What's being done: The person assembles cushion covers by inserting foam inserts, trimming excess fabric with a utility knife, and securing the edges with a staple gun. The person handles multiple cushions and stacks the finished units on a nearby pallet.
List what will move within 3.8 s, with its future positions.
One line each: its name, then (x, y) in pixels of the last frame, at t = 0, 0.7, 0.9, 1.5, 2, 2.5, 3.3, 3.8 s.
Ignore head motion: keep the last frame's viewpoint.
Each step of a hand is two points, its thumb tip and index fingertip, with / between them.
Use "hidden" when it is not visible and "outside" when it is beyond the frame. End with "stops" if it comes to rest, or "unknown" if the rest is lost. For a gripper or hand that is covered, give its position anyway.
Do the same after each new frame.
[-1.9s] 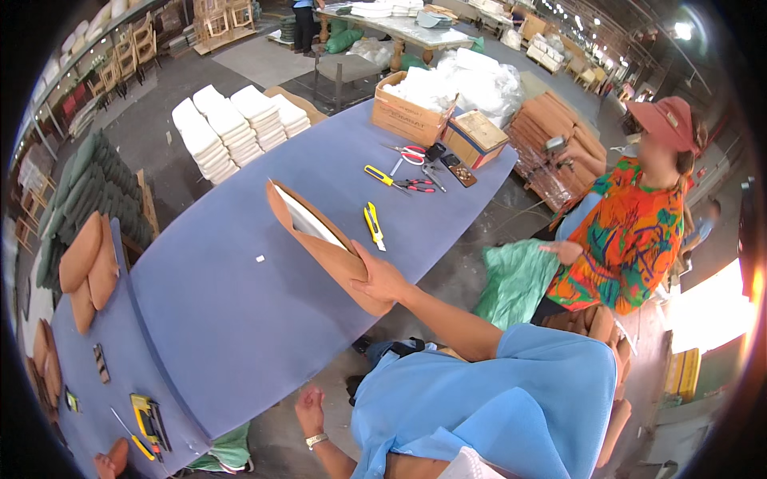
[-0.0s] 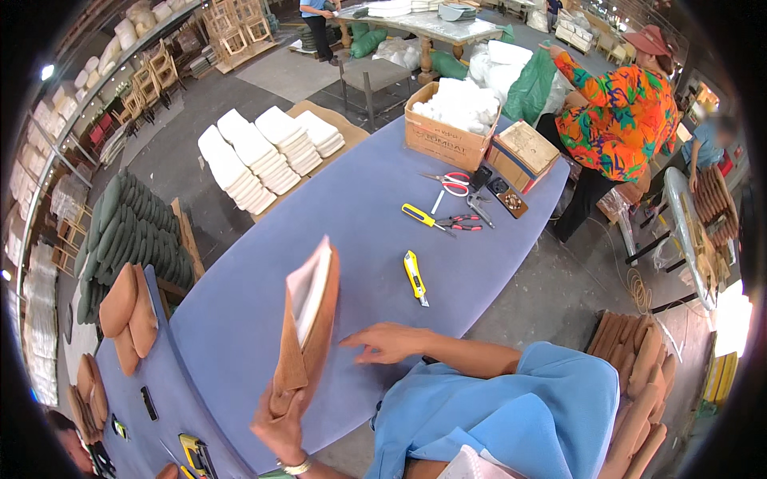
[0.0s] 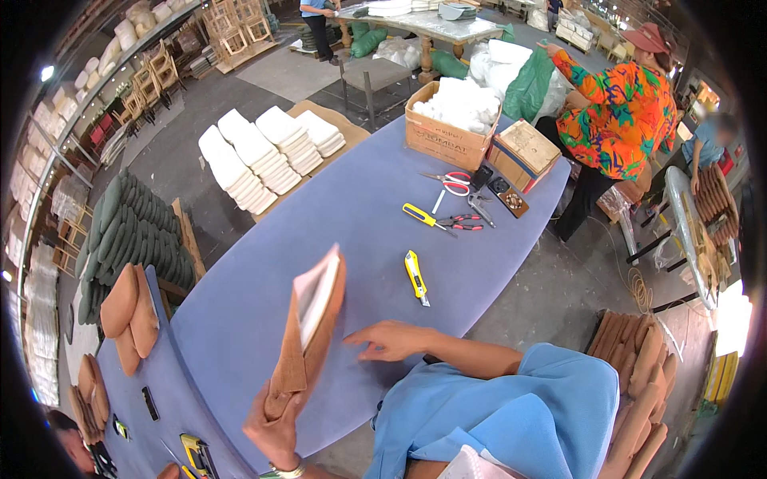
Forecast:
brown fabric-covered cushion with white foam: (307, 332) (301, 323) (291, 345) (300, 347) (298, 346) (295, 344) (306, 344) (324, 365)
left hand: (298, 397)/(267, 384) (295, 355)/(261, 347) (298, 371)/(260, 362) (305, 405)/(267, 391) (305, 406)/(269, 393) (293, 407)/(266, 394) (304, 420)/(276, 403) (333, 441)/(294, 422)
right hand: (362, 359)/(345, 341) (313, 333)/(287, 303) (299, 357)/(265, 341) (297, 381)/(273, 384) (284, 386)/(277, 384) (287, 395)/(284, 394) (297, 397)/(287, 398) (339, 340)/(335, 332)

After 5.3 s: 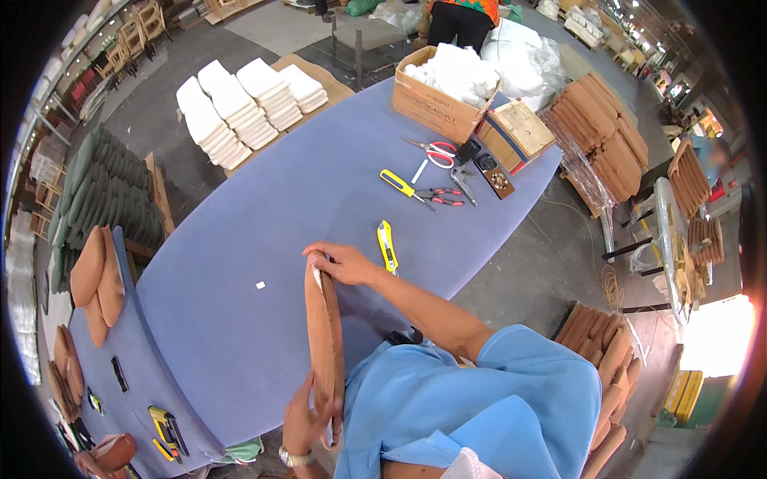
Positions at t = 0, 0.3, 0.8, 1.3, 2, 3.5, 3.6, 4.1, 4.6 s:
brown fabric-covered cushion with white foam: (325, 341) (336, 325) (337, 330) (342, 326) (354, 330) (303, 338) (287, 350) (297, 349) (297, 349)
left hand: (334, 402)/(308, 375) (329, 291)/(314, 272) (314, 268)/(307, 259) (336, 281)/(323, 271) (335, 265)/(330, 258) (262, 353)/(263, 344) (265, 402)/(262, 388) (280, 410)/(290, 415) (290, 411)/(291, 416)
right hand: (312, 258)/(304, 252) (320, 257)/(312, 243) (320, 259)/(326, 257) (321, 255)/(322, 254) (343, 255)/(336, 250) (288, 248)/(288, 245) (279, 247)/(280, 241) (292, 235)/(295, 232) (290, 240)/(291, 234)

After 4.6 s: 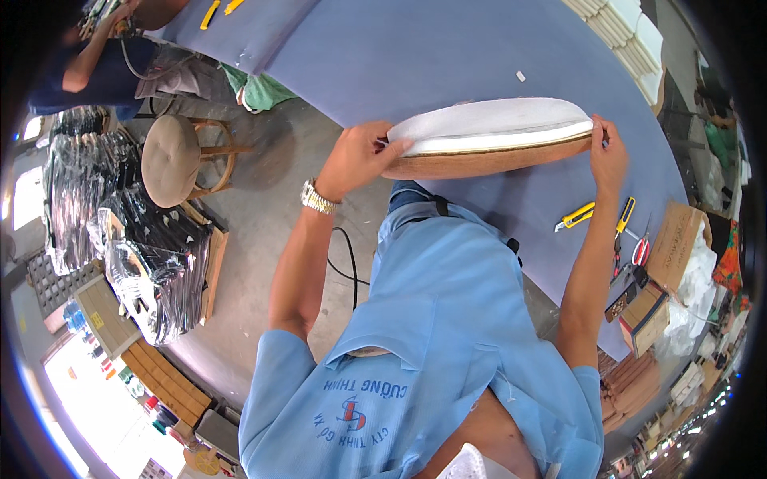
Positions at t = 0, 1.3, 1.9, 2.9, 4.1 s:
brown fabric-covered cushion with white foam: (491, 139) (493, 154) (497, 153) (490, 172) (485, 177)
yellow utility knife: (576, 217) (576, 217) (578, 219) (482, 251) (461, 236)
left hand: (416, 146)/(395, 146) (413, 156)/(396, 154) (414, 166)/(394, 161) (423, 190)/(400, 181) (423, 185)/(398, 180)
right hand: (596, 122)/(595, 119) (603, 140)/(601, 132) (570, 213)/(583, 218) (472, 218)/(474, 223) (446, 208)/(442, 213)

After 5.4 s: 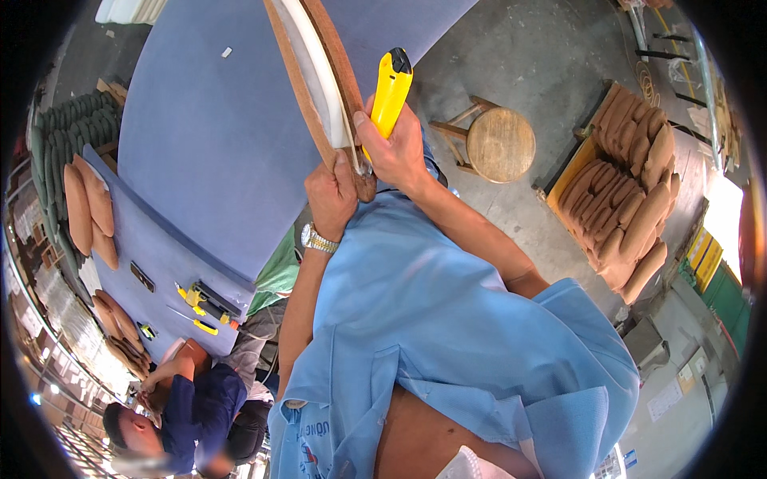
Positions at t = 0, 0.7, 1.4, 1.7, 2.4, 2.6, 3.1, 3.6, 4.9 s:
brown fabric-covered cushion with white foam: (321, 84) (307, 84) (302, 88) (303, 85) (308, 87) (306, 87) (297, 65) (263, 67) (268, 119)
yellow utility knife: (386, 102) (367, 93) (373, 92) (363, 96) (368, 105) (371, 106) (366, 94) (404, 5) (359, 7)
left hand: (340, 153)/(344, 166) (343, 158)/(340, 173) (345, 161)/(330, 179) (343, 165)/(335, 174) (345, 168)/(342, 166) (343, 168)/(341, 168) (367, 192)/(325, 158) (284, 192)/(264, 180) (278, 206)/(261, 206)
right hand: (359, 115)/(365, 118) (341, 113)/(351, 110) (337, 116)/(347, 115) (336, 118)/(346, 117) (342, 129)/(350, 127) (345, 128)/(352, 127) (336, 118)/(347, 116) (397, 24)/(411, 14) (267, 188)/(263, 185)

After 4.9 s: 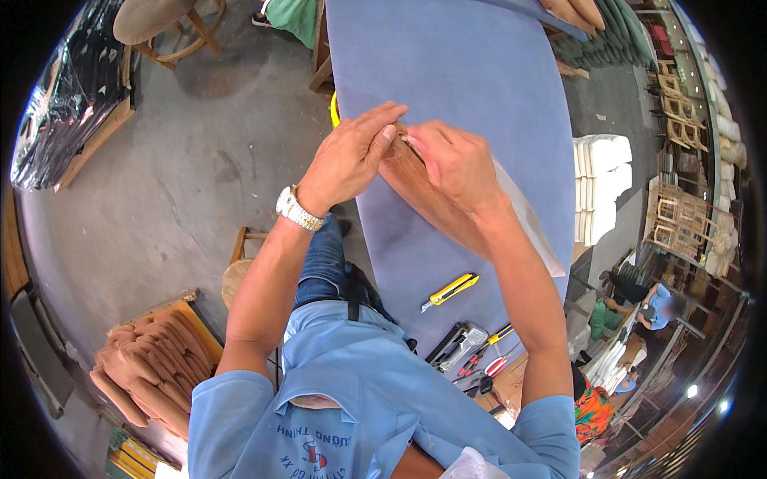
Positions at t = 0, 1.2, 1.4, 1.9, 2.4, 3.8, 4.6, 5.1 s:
brown fabric-covered cushion with white foam: (461, 210) (448, 229) (432, 204) (400, 148) (395, 150) (417, 221) (418, 238) (399, 244)
yellow utility knife: (452, 290) (452, 290) (452, 290) (476, 284) (490, 280) (495, 291) stops
left hand: (389, 128)/(401, 108) (438, 152)/(448, 125) (405, 126)/(421, 96) (336, 96)/(359, 66) (324, 107)/(356, 74) (342, 145)/(355, 133) (358, 171)/(378, 138) (361, 148)/(377, 134)
right hand: (414, 140)/(420, 139) (491, 298)/(490, 294) (464, 278)/(455, 269) (471, 245)/(470, 245) (478, 284)/(486, 283) (340, 251)/(369, 223) (401, 170)/(406, 165) (365, 178)/(369, 164)

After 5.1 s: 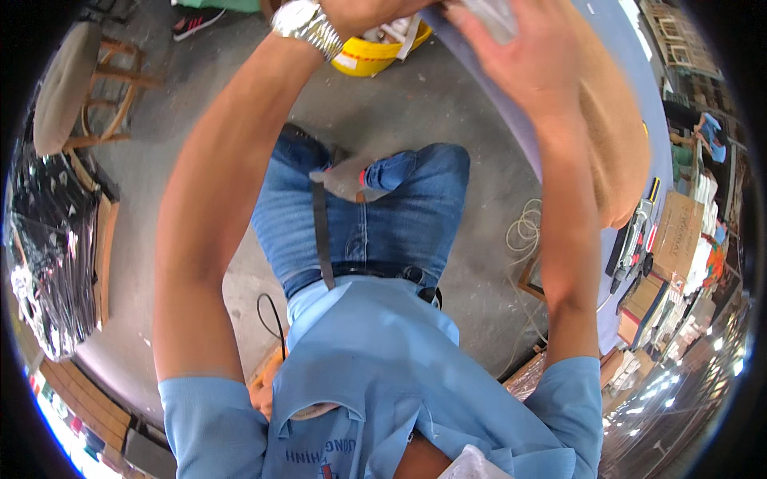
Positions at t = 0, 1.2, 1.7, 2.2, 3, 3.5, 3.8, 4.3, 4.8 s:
brown fabric-covered cushion with white foam: (587, 102) (586, 86) (582, 110) (595, 108) (599, 109) (594, 110) (578, 78) (584, 48) (579, 48)
right hand: (485, 12)/outside outside outside outside outside outside outside outside outside

